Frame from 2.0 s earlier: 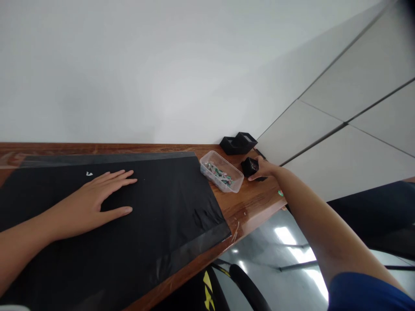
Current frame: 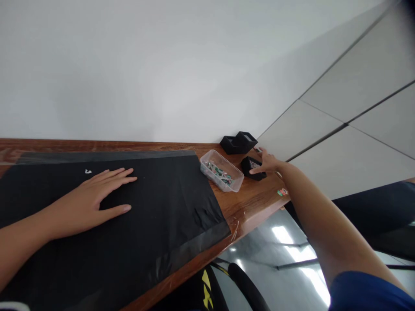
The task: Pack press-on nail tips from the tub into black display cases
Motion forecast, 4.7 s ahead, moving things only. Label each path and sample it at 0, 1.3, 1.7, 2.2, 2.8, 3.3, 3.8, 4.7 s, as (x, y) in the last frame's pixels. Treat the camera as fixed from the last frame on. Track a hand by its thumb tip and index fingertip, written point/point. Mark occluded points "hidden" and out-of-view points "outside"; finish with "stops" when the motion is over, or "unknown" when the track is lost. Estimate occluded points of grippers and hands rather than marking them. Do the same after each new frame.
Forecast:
black hinged display case: (231, 143) (228, 144) (223, 134) (126, 175) (138, 191) (129, 177) (127, 188) (128, 179)
left hand: (129, 207)/(136, 178) (130, 199)/(137, 179) (130, 196)/(138, 180) (129, 207)/(127, 158) (131, 206)/(131, 163) (128, 180)/(129, 175) (120, 184)/(130, 183) (122, 180)/(133, 165)
right hand: (249, 169)/(257, 147) (231, 149)/(233, 146) (221, 146)/(227, 145) (123, 207)/(138, 200) (143, 206)/(139, 204) (140, 204)/(149, 188) (134, 200)/(135, 185) (136, 196)/(134, 188)

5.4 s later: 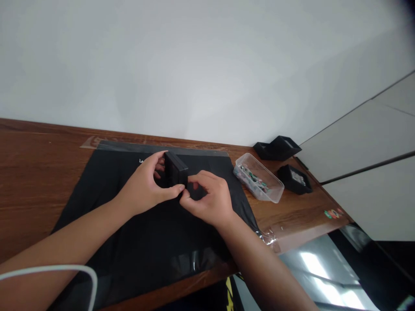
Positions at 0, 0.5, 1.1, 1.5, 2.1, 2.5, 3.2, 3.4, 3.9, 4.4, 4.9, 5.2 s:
black hinged display case: (176, 172) (185, 172) (195, 182) (196, 188) (197, 187) (199, 186) stops
bunch of press-on nail tips: hidden hidden hidden hidden hidden hidden hidden hidden hidden hidden (243, 161) (201, 167)
left hand: (183, 184)/(170, 154) (180, 188)/(172, 152) (182, 196)/(184, 187) (182, 204)/(184, 199) (183, 216)/(185, 204) (182, 214)/(183, 206) (183, 211)/(183, 199) (183, 211)/(184, 199) (182, 210)/(184, 199) (182, 210)/(184, 199) (182, 207)/(184, 196) (183, 191)/(186, 170)
right hand: (186, 190)/(184, 188) (197, 176)/(205, 183) (202, 166)/(201, 168) (200, 163)/(201, 162) (200, 162)/(206, 152) (203, 159)/(210, 154) (244, 165)/(250, 164) (238, 170)/(245, 168) (251, 167)/(251, 167) (258, 163)/(256, 162) (246, 157)/(242, 155) (204, 164)/(200, 161)

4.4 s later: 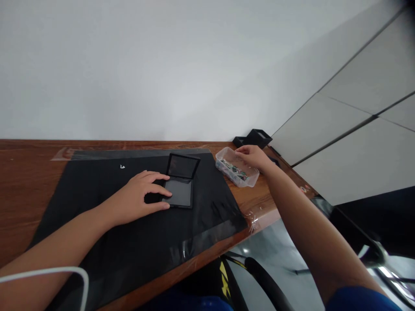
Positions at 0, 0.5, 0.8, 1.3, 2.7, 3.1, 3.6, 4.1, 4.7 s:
bunch of press-on nail tips: hidden (219, 154) (181, 163) (168, 175) (167, 181) (167, 182) (166, 181) (165, 181) hidden
left hand: (169, 207)/(171, 197) (168, 204)/(170, 194) (166, 187)/(168, 168) (166, 182)/(170, 167) (167, 185)/(168, 176) (167, 185)/(167, 178) (166, 185)/(165, 179) (166, 184)/(163, 178) (159, 177)/(155, 170)
right hand: (236, 154)/(234, 154) (220, 149)/(218, 148) (182, 160)/(180, 158) (168, 172)/(164, 171) (167, 177)/(164, 174) (167, 176)/(165, 174) (167, 177)/(164, 174) (170, 177)/(168, 173) (183, 177)/(183, 169)

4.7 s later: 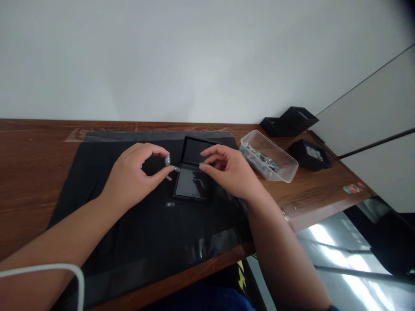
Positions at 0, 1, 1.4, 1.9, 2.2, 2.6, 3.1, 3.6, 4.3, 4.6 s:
silver press-on nail tip: (177, 169) (177, 169) (177, 169) (177, 169) (177, 169) (174, 169) (193, 173) (192, 179) (192, 174) (191, 173)
blue-grey patterned nail tip: (167, 161) (153, 161) (149, 162) (146, 167) (149, 168) (151, 170) (150, 169) stops
left hand: (172, 165)/(168, 157) (158, 155)/(158, 151) (152, 163)/(150, 159) (144, 152)/(146, 155) (154, 168)/(149, 161) (151, 169)/(150, 171) (156, 170)/(157, 169) (149, 162)/(154, 161) (143, 160)/(154, 161) (150, 167)/(158, 162)
right hand: (201, 166)/(201, 157) (276, 144)/(280, 139) (270, 155)/(270, 148) (270, 147)/(267, 146) (189, 165)/(190, 169) (173, 170)/(177, 172) (195, 169)/(198, 173) (194, 175)/(195, 174) (195, 177)/(191, 169) (198, 176)/(193, 164)

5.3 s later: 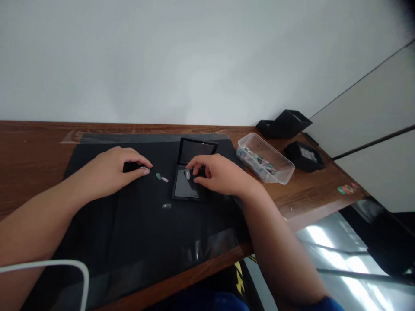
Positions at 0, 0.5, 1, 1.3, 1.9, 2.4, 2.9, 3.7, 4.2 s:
silver press-on nail tip: (187, 175) (188, 174) (188, 174) (193, 171) stops
blue-grey patterned nail tip: (145, 168) hidden hidden hidden (142, 169) (147, 165) (158, 166) (167, 170) (188, 172)
left hand: (151, 170)/(151, 168) (150, 168)/(153, 164) (149, 167)/(151, 167) (150, 168)/(147, 166) (144, 173)/(146, 167) (148, 167)/(145, 165) (161, 169)/(160, 166) (167, 171)/(164, 172) (187, 170)/(186, 172)
right hand: (198, 180)/(188, 171) (197, 174)/(187, 170) (198, 174)/(190, 171) (198, 173)/(195, 166) (201, 174)/(200, 165) (204, 172)/(196, 162) (209, 169)/(198, 162) (199, 174)/(193, 168) (197, 174)/(193, 168)

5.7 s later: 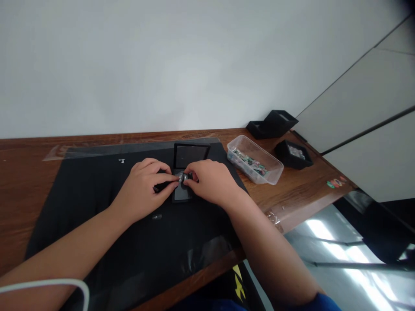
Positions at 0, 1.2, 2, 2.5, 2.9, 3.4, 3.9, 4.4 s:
pink press-on nail tip: hidden hidden (156, 189) (161, 188) (162, 189) (160, 184) (158, 179) (156, 173)
left hand: (175, 181)/(178, 180) (172, 186)/(178, 187) (154, 189)/(156, 186) (159, 187)/(159, 189) (160, 187)/(161, 190) (163, 196)/(158, 193) (162, 193)/(158, 194) (154, 173)/(154, 174)
right hand: (187, 181)/(186, 175) (190, 180)/(184, 175) (195, 179)/(190, 176) (195, 178)/(190, 175) (195, 178)/(191, 175) (195, 179)/(191, 176) (195, 179)/(191, 176) (185, 174)/(186, 169)

